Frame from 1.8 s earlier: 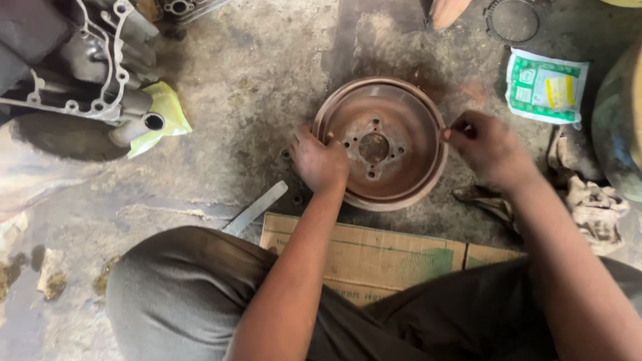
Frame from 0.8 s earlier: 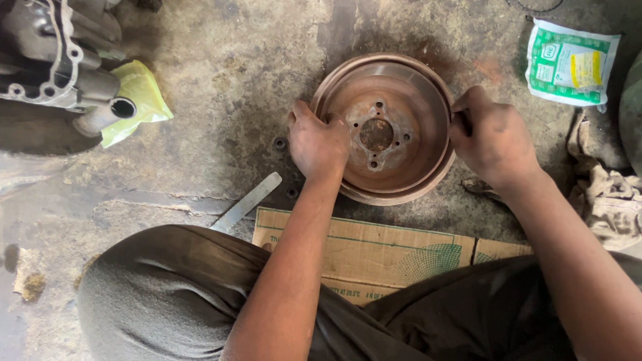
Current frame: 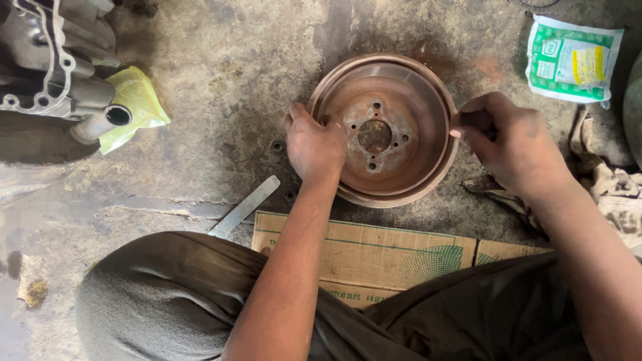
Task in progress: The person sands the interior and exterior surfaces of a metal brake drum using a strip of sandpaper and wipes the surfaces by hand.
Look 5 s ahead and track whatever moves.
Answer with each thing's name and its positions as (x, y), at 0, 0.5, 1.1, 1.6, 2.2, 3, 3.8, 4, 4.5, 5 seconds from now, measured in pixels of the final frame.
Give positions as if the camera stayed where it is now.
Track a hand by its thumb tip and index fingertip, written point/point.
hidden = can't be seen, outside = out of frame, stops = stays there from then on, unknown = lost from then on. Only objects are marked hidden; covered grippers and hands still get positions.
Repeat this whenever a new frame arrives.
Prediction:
rusty metal brake drum: (382, 130) (382, 131) (380, 132) (384, 128) (386, 130) (389, 145) (393, 135) stops
dark folded sandpaper strip: (475, 121) (446, 149) (452, 138) hidden hidden hidden (545, 108) (504, 100) (491, 115) (484, 101)
left hand: (332, 119)/(306, 113) (330, 110)/(307, 112) (329, 107)/(300, 106) (337, 116)/(313, 96) (332, 124)/(313, 100) (333, 122)/(323, 98) (347, 113)/(326, 91) (338, 120)/(309, 94) (338, 130)/(311, 130) (343, 107)/(325, 90)
right hand: (458, 128)/(469, 113) (443, 149)/(455, 146) (447, 143)/(459, 124) (446, 111)/(470, 114) (450, 156)/(462, 149) (443, 154)/(449, 147) (523, 115)/(532, 109) (485, 108)/(489, 95) (474, 124)/(478, 111) (475, 100)/(477, 87)

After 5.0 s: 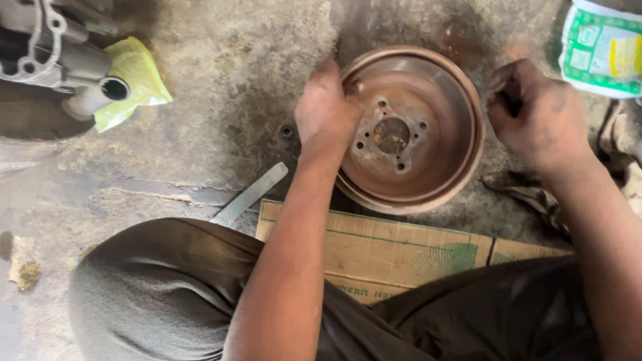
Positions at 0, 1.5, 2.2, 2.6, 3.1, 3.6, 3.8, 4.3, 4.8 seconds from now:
dark folded sandpaper strip: (508, 95) hidden hidden hidden hidden hidden hidden (573, 98) (491, 122)
left hand: (356, 97)/(337, 79) (347, 113)/(323, 85) (348, 114)/(326, 84) (361, 115)/(328, 85) (355, 114)/(329, 89) (359, 109)/(323, 81) (364, 117)/(320, 90) (360, 105)/(316, 89) (356, 93)/(337, 74)
right hand: (497, 95)/(501, 81) (464, 146)/(484, 140) (477, 136)/(482, 130) (468, 158)/(475, 159) (475, 146)/(486, 118) (455, 178)/(457, 157) (465, 154)/(472, 154) (542, 97)/(547, 100) (485, 126)/(497, 121)

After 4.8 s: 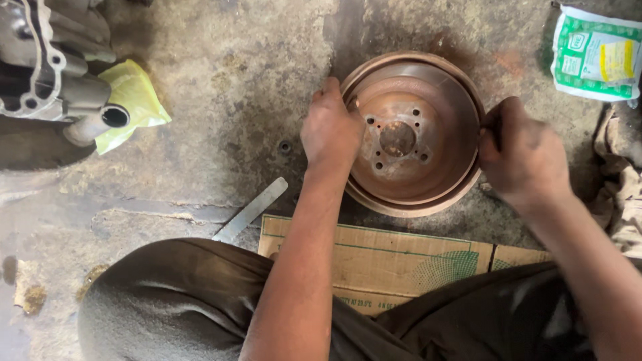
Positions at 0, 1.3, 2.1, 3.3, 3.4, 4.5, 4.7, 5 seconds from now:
dark folded sandpaper strip: (488, 128) (476, 165) hidden hidden hidden hidden hidden hidden
right hand: (483, 133)/(495, 127) (468, 166)/(484, 154) (471, 140)/(497, 121) (461, 158)/(493, 134) (466, 136)/(494, 117) (464, 171)/(482, 156) (465, 166)/(480, 157) (479, 148)/(491, 132)

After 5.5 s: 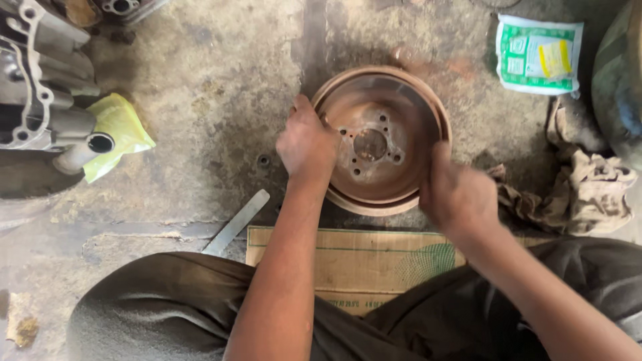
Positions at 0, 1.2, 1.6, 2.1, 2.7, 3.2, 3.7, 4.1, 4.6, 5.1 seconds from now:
dark folded sandpaper strip: hidden hidden hidden hidden (492, 111) (456, 116) hidden hidden hidden hidden
left hand: (325, 122)/(304, 103) (326, 123)/(304, 105) (329, 122)/(305, 101) (329, 126)/(299, 101) (330, 114)/(304, 101) (331, 112)/(304, 104) (335, 117)/(303, 95) (335, 121)/(307, 103) (345, 133)/(314, 113) (362, 130)/(314, 107)
right hand: (427, 171)/(443, 158) (441, 150)/(454, 127) (435, 121)/(446, 106) (443, 161)/(456, 138) (473, 114)/(482, 109) (452, 124)/(463, 111) (447, 147)/(462, 112) (445, 158)/(455, 140) (453, 133)/(461, 118) (439, 180)/(444, 162)

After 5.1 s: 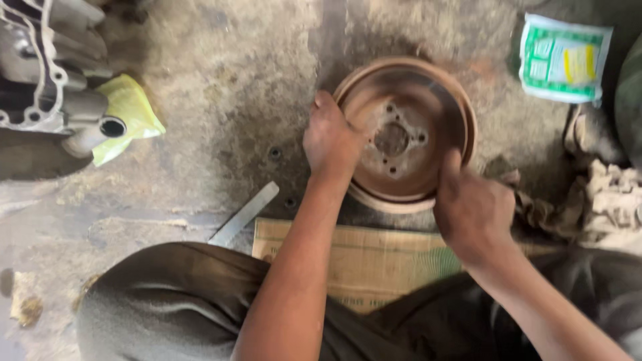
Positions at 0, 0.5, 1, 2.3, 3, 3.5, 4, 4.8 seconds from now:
rusty metal brake drum: (404, 135) (402, 136) (402, 152) (402, 146) (398, 131) (403, 143) (408, 139) (411, 136)
left hand: (377, 128)/(329, 101) (373, 128)/(328, 106) (356, 122)/(330, 98) (348, 115)/(331, 92) (349, 121)/(314, 82) (352, 124)/(336, 82) (357, 124)/(335, 98) (364, 115)/(342, 103)
right hand: (452, 183)/(457, 166) (471, 130)/(476, 117) (475, 149)/(479, 131) (454, 173)/(461, 172) (458, 172)/(468, 149) (474, 145)/(477, 125) (463, 177)/(468, 170) (462, 169)/(480, 154)

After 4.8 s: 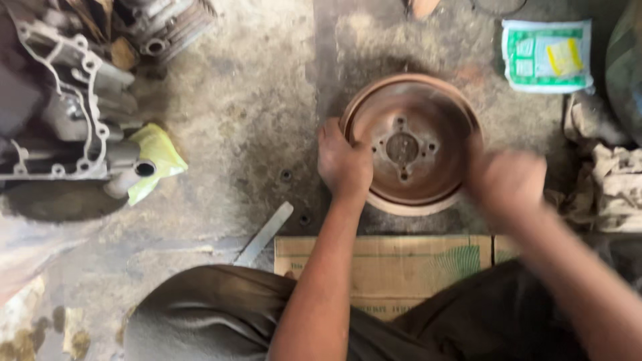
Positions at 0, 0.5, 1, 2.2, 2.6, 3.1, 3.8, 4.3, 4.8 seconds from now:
rusty metal brake drum: (411, 144) (409, 131) (429, 138) (419, 155) (425, 163) (424, 159) (420, 157) (421, 154) (420, 149)
dark folded sandpaper strip: hidden hidden hidden hidden hidden (563, 125) (499, 154) (495, 175) hidden
left hand: (364, 130)/(342, 122) (363, 125)/(340, 116) (380, 143)/(353, 121) (369, 139)/(349, 101) (370, 149)/(350, 121) (367, 143)/(356, 128) (363, 143)/(363, 130) (363, 147)/(356, 136) (361, 144)/(350, 133)
right hand: (465, 170)/(482, 154) (472, 162)/(475, 155) (501, 118)/(501, 110) (471, 191)/(472, 183) (497, 196)/(494, 190) (544, 122)/(546, 122) (500, 166)/(492, 152) (501, 183)/(482, 169) (492, 196)/(480, 185)

